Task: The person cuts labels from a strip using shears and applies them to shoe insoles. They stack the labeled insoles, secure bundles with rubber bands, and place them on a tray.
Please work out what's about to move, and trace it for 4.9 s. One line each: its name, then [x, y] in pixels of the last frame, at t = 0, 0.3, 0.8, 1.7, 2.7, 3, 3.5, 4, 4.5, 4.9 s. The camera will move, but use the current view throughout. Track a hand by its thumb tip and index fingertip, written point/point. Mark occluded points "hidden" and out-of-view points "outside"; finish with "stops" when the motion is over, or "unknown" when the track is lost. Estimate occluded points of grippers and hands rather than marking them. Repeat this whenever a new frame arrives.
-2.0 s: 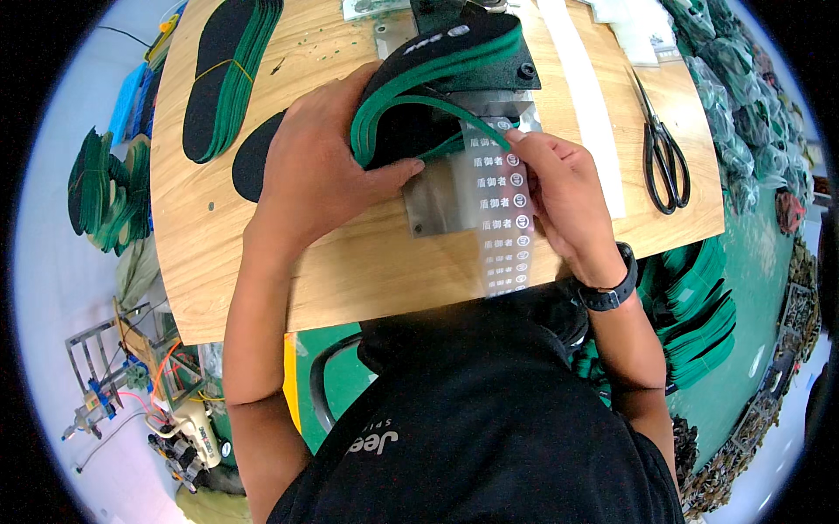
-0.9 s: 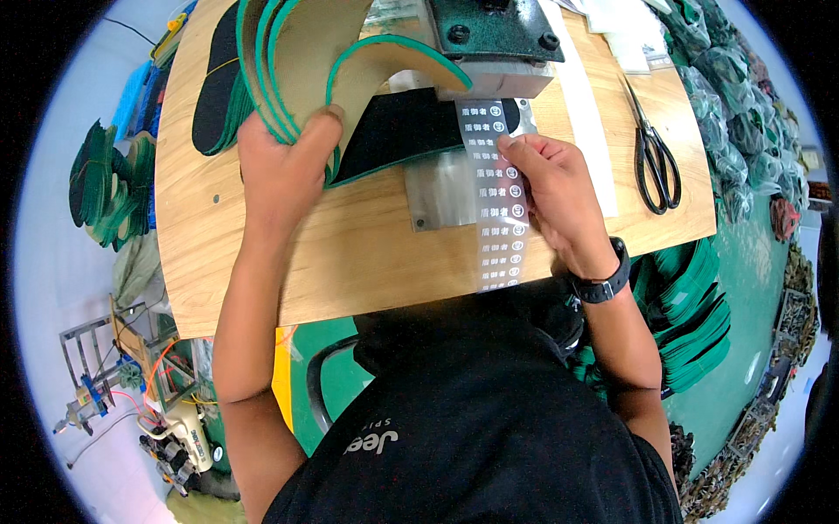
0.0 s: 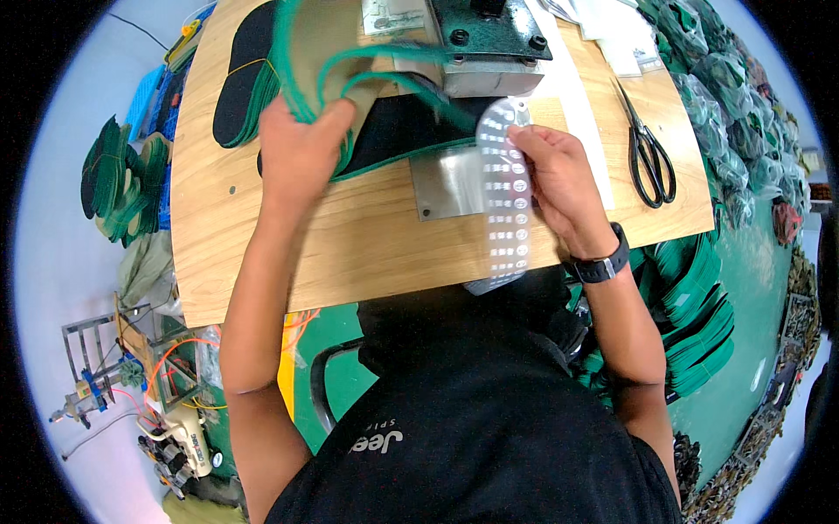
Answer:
stack of black and green insoles: [357, 111] [346, 117] [353, 114] [359, 117] [388, 107] [351, 108] [355, 113] [394, 111] [344, 117] [347, 118]
clear strip of white labels: [506, 196] [494, 194] [526, 196] [492, 190] [525, 201] [495, 190] [496, 200] [496, 201] [491, 201] [489, 198]
left hand: [344, 102]/[344, 95] [334, 98]/[336, 95] [339, 103]/[340, 100] [349, 106]/[343, 102] [386, 137]/[372, 111] [343, 107]/[339, 92] [349, 110]/[341, 94] [394, 151]/[376, 75] [336, 110]/[332, 93] [339, 114]/[328, 97]
right hand: [514, 130]/[507, 147] [499, 138]/[496, 161] [551, 121]/[535, 129] [497, 138]/[496, 158] [539, 133]/[523, 148] [498, 131]/[496, 156] [496, 130]/[498, 162] [506, 140]/[504, 163] [495, 135]/[497, 162] [493, 135]/[502, 167]

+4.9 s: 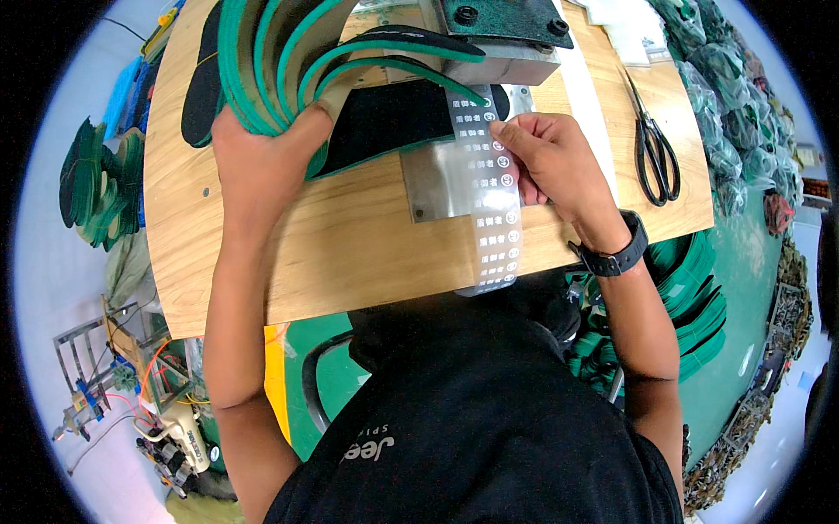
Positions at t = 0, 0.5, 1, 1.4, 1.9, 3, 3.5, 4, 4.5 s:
stack of black and green insoles: [328, 107] [384, 100] [323, 107] [312, 113] [313, 113] [357, 98] [305, 117] [310, 113] [369, 101]
clear strip of white labels: [489, 194] [488, 205] [492, 192] [485, 194] [485, 191] [505, 196] [482, 194] [483, 199] [506, 195]
left hand: [319, 104]/[305, 84] [385, 141]/[360, 54] [319, 111]/[306, 92] [296, 106]/[282, 91] [302, 103]/[291, 97] [355, 125]/[330, 64] [296, 105]/[280, 88] [308, 115]/[280, 87] [368, 148]/[334, 54]
right hand: [494, 124]/[503, 160] [503, 132]/[505, 167] [501, 129]/[510, 161] [490, 131]/[503, 165] [488, 123]/[503, 159] [530, 119]/[529, 151] [484, 124]/[501, 163] [481, 124]/[500, 160] [529, 138]/[528, 163]

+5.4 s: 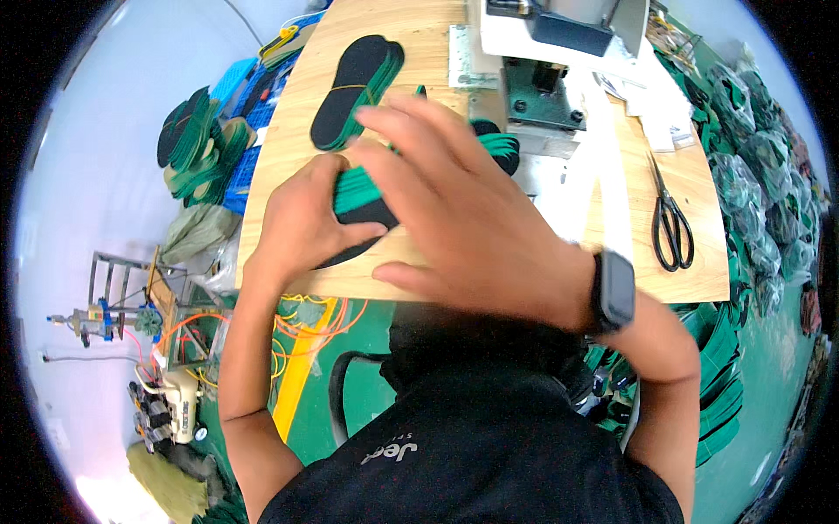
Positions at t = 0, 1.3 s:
stack of black and green insoles: [374, 190] [710, 225]
rubber-banded bundle of insoles: [355, 92] [374, 87]
left hand: [379, 226]/[348, 172] [383, 87]/[362, 92]
right hand: [406, 240]/[392, 183] [718, 204]/[731, 203]

